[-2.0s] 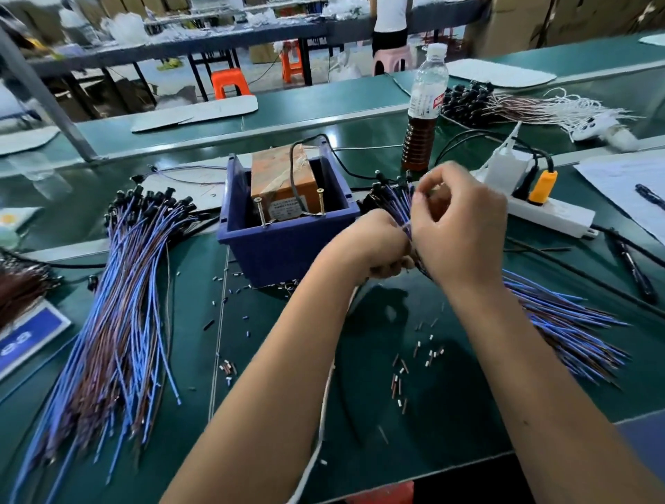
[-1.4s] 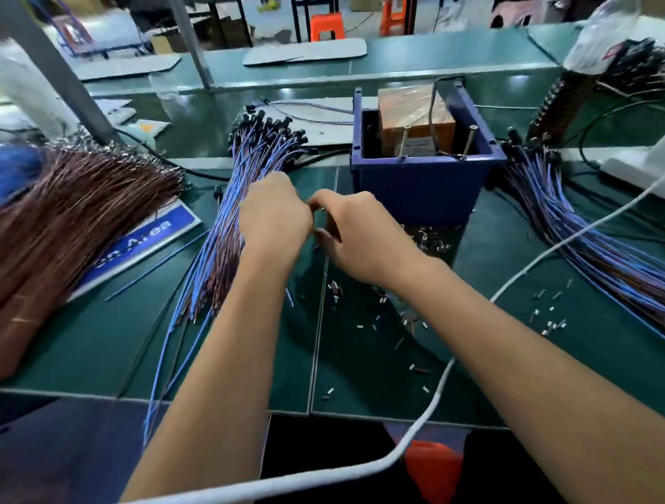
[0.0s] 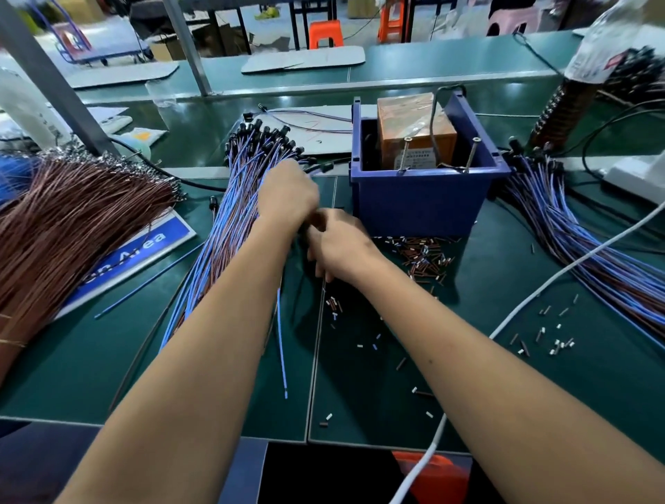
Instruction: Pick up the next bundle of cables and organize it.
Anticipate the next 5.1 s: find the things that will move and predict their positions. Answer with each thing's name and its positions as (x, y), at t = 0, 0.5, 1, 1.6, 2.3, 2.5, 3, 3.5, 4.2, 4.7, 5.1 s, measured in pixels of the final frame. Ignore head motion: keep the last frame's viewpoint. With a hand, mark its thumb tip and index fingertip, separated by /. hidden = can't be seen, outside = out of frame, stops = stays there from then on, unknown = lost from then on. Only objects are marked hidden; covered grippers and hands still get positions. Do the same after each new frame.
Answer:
blue and brown cable with black lamp socket: hidden (302, 157) (404, 232) (430, 247) (413, 239) (414, 240) (410, 236) (411, 229) (383, 209) (401, 219) (393, 222)
right hand: (310, 224)/(313, 243) (325, 180)/(325, 212) (426, 210)/(415, 227) (452, 218)/(453, 218) (454, 217)/(450, 227) (456, 217)/(452, 228) (444, 219)/(442, 217) (457, 208)/(462, 213) (472, 200)/(468, 205) (451, 211)/(450, 207) (482, 189)/(479, 196)

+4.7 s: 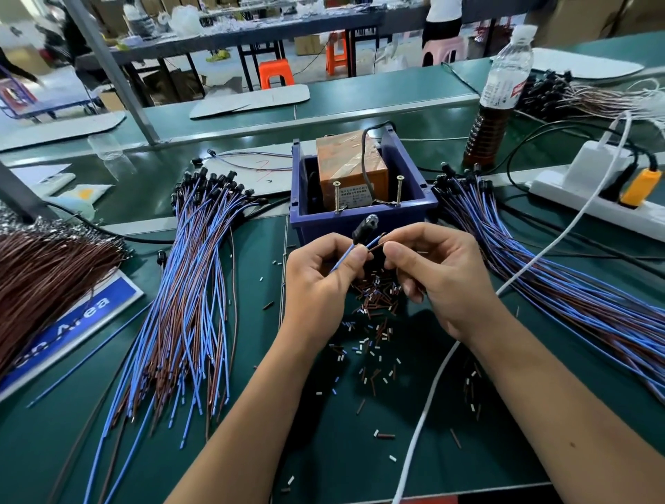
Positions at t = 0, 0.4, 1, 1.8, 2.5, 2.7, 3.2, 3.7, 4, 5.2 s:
blue and brown cable with black lamp socket: (342, 259) (335, 262) (351, 281) (389, 295) (620, 309) (555, 271) (515, 252) (519, 266) hidden hidden
left hand: (362, 247)/(367, 260) (344, 237)/(350, 239) (324, 215)/(327, 225) (356, 209)/(369, 209) (569, 229)/(581, 225) (492, 195)/(502, 192) (483, 161)/(499, 163) (472, 195)/(455, 198) (476, 233)/(453, 215) (220, 270)/(220, 268)
right hand: (387, 247)/(385, 243) (412, 222)/(410, 230) (416, 199)/(408, 198) (452, 198)/(443, 198) outside outside (518, 255)/(524, 250) (544, 278)/(551, 278) (531, 274)/(533, 254) (268, 306)/(252, 298)

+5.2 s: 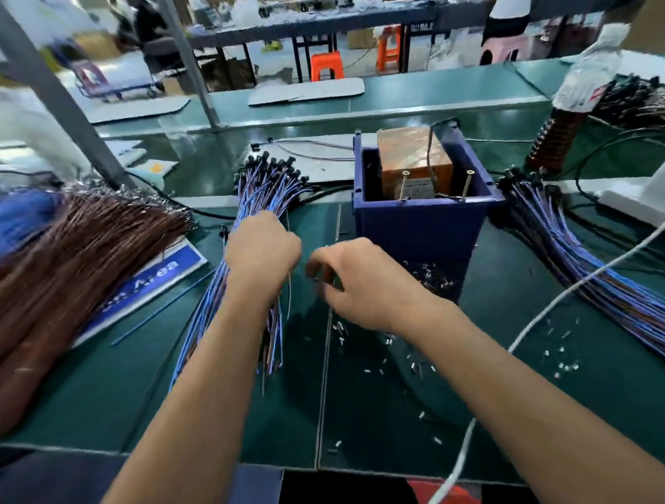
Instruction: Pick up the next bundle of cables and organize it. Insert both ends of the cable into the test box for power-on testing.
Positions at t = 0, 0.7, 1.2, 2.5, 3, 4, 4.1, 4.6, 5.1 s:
blue and brown cable with black lamp socket: hidden hidden (282, 250) (327, 219) (406, 241) (355, 273) (355, 270) stops
left hand: (278, 247)/(277, 246) (279, 189)/(261, 193) (250, 167)/(268, 185) (227, 181)/(269, 177) (416, 152)/(416, 169) (437, 246)/(438, 243) (440, 249)/(444, 247) (428, 240)/(430, 254) (423, 230)/(429, 238)
right hand: (324, 284)/(310, 275) (288, 281)/(290, 259) (292, 243)/(293, 243) (432, 240)/(428, 250) (430, 236)/(434, 246) (454, 234)/(454, 250) (455, 233)/(453, 251) (467, 226)/(467, 242) (442, 235)/(441, 228)

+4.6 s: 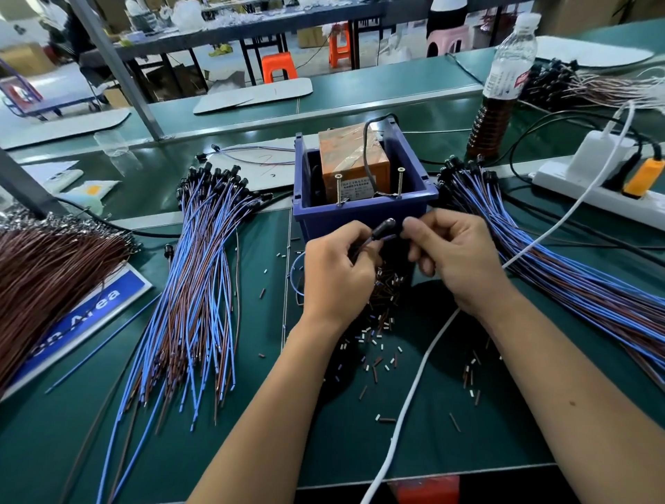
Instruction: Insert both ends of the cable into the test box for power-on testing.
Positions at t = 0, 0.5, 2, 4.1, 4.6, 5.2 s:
blue and brown cable with black lamp socket: (297, 270) (299, 274) (361, 298) (525, 263) hidden hidden
left hand: (372, 240)/(375, 253) (365, 230)/(372, 238) (324, 204)/(334, 228) (459, 195)/(453, 197) (475, 234)/(490, 236) (236, 234)/(224, 246)
right hand: (408, 221)/(408, 238) (383, 233)/(381, 227) (416, 192)/(406, 189) (525, 254)/(553, 265) (483, 237)/(488, 234) (258, 277)/(265, 279)

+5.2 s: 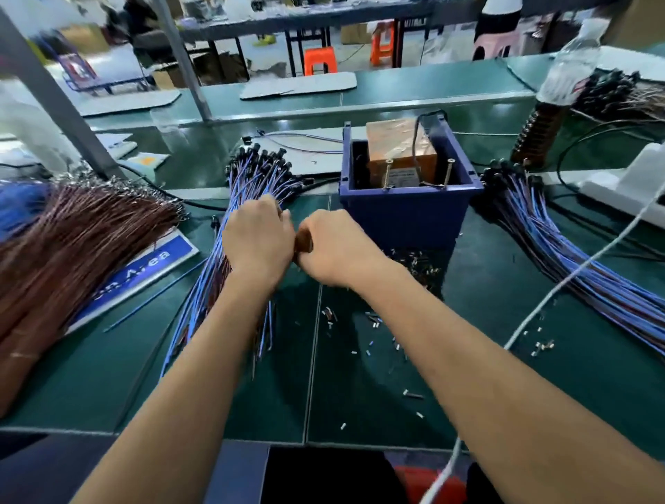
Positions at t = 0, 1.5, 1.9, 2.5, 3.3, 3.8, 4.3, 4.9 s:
blue and brown cable with black lamp socket: hidden (409, 207) (421, 226) (396, 236) (330, 248) (322, 252) (327, 253) (335, 255)
left hand: (282, 210)/(270, 221) (394, 184)/(396, 188) (424, 221)/(431, 201) (397, 209)/(386, 237) (399, 229)/(401, 235) (397, 218)/(397, 228) (410, 226)/(411, 235) (406, 219)/(411, 224)
right hand: (301, 251)/(308, 254) (399, 234)/(406, 252) (411, 236)/(424, 255) (426, 234)/(430, 239) (442, 221)/(435, 228) (447, 217)/(446, 226) (426, 224)/(427, 231) (420, 223)/(421, 216)

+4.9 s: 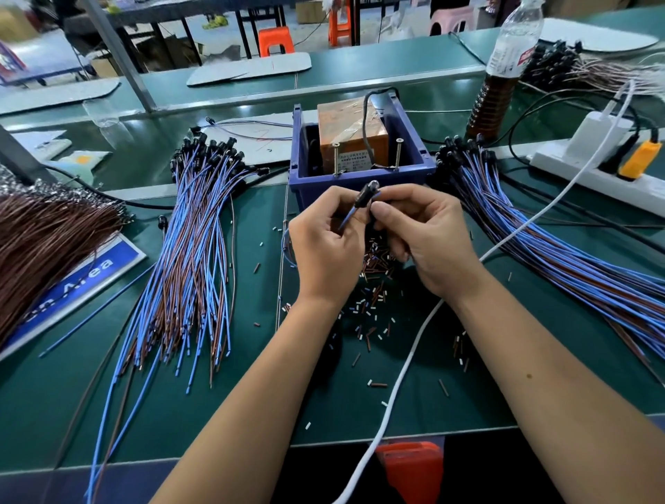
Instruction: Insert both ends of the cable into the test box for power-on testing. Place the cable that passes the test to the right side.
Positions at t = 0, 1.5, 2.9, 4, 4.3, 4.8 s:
blue and brown cable with black lamp socket: (289, 249) (361, 263) (623, 260) (519, 234) hidden hidden
left hand: (359, 205)/(364, 210) (324, 181)/(327, 180) (594, 221)/(632, 214) (472, 153)/(465, 156) (484, 184)/(460, 163) (448, 223)/(470, 232)
right hand: (373, 209)/(373, 201) (415, 165)/(404, 164) outside (538, 210)/(551, 219) (517, 233)/(533, 228) (483, 168)/(484, 165)

